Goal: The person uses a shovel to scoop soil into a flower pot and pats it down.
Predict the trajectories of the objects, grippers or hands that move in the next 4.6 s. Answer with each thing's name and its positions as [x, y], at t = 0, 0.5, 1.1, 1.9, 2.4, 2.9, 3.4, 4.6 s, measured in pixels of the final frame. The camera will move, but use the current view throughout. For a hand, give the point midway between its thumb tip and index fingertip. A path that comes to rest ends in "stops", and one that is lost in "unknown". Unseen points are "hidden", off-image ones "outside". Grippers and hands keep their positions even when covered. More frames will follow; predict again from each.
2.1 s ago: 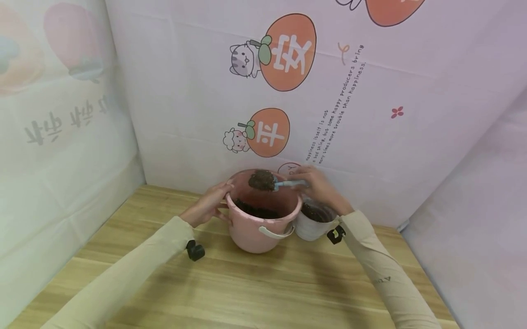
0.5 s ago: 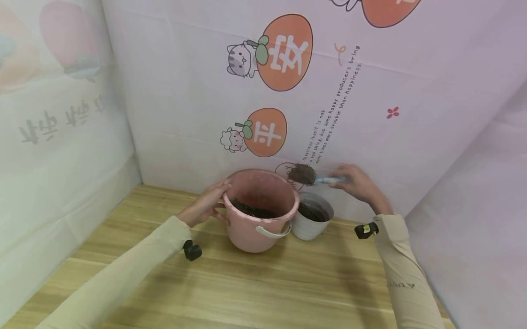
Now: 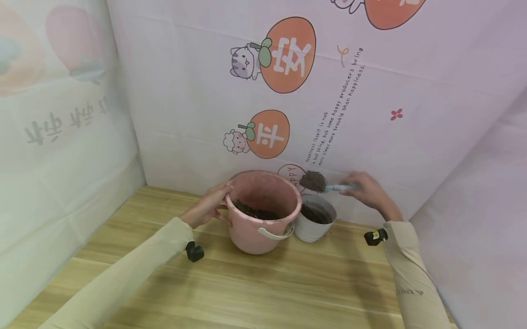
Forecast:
small light-blue garden shovel: [327, 186] [333, 194] [339, 199] [337, 193] [326, 184] [312, 183] [295, 185] hidden
right hand: [347, 189] [353, 197] [360, 199] [358, 189] [347, 186] [333, 184] [316, 184] unknown

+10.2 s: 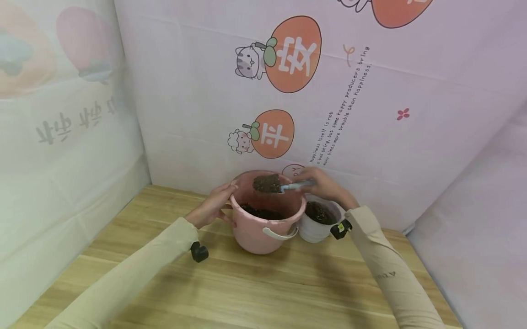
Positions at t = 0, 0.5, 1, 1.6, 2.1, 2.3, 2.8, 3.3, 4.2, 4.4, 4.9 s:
small light-blue garden shovel: [282, 187] [290, 185] [298, 184] [310, 186] [323, 187] [329, 188] [338, 199] [338, 207] [338, 197] [337, 194] [346, 187]
right hand: [301, 188] [307, 188] [316, 188] [327, 189] [340, 190] [346, 192] [356, 203] [358, 207] [362, 193] [364, 191] [366, 190]

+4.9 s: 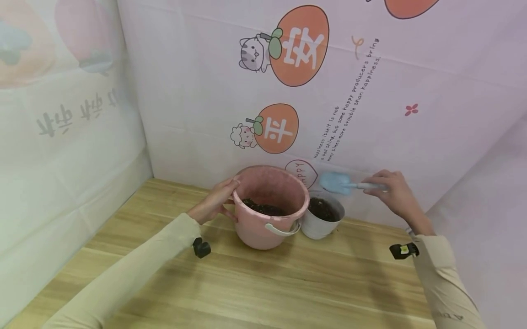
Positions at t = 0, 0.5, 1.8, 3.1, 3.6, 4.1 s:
small light-blue garden shovel: [350, 185] [337, 181] [292, 191] [282, 195] [272, 199] [262, 202]
right hand: [371, 188] [359, 185] [319, 187] [293, 190] unknown

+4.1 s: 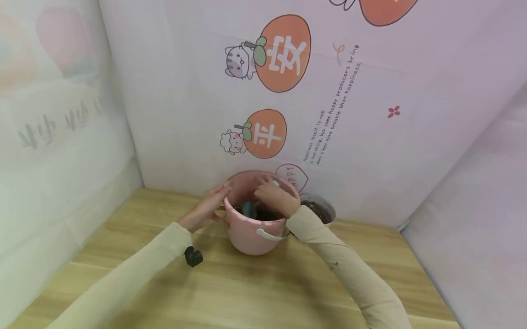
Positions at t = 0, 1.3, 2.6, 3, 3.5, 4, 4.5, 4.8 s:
small light-blue garden shovel: [253, 207] [253, 212] [262, 199] [268, 194] [273, 191] [283, 186] [302, 179] [314, 179]
right hand: [267, 199] [260, 207] [281, 198] [286, 194] [291, 193] [301, 188] [322, 182] [333, 182]

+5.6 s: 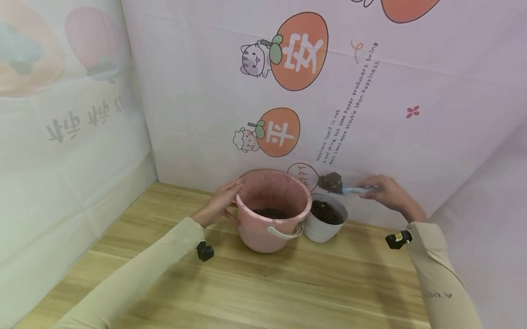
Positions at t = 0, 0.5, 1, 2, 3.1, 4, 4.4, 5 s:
small light-blue garden shovel: [345, 189] [347, 202] [345, 198] [344, 187] [344, 211] [339, 216] [340, 214] [335, 209]
right hand: [365, 193] [368, 203] [370, 192] [370, 186] [365, 214] [359, 220] [361, 222] [354, 213]

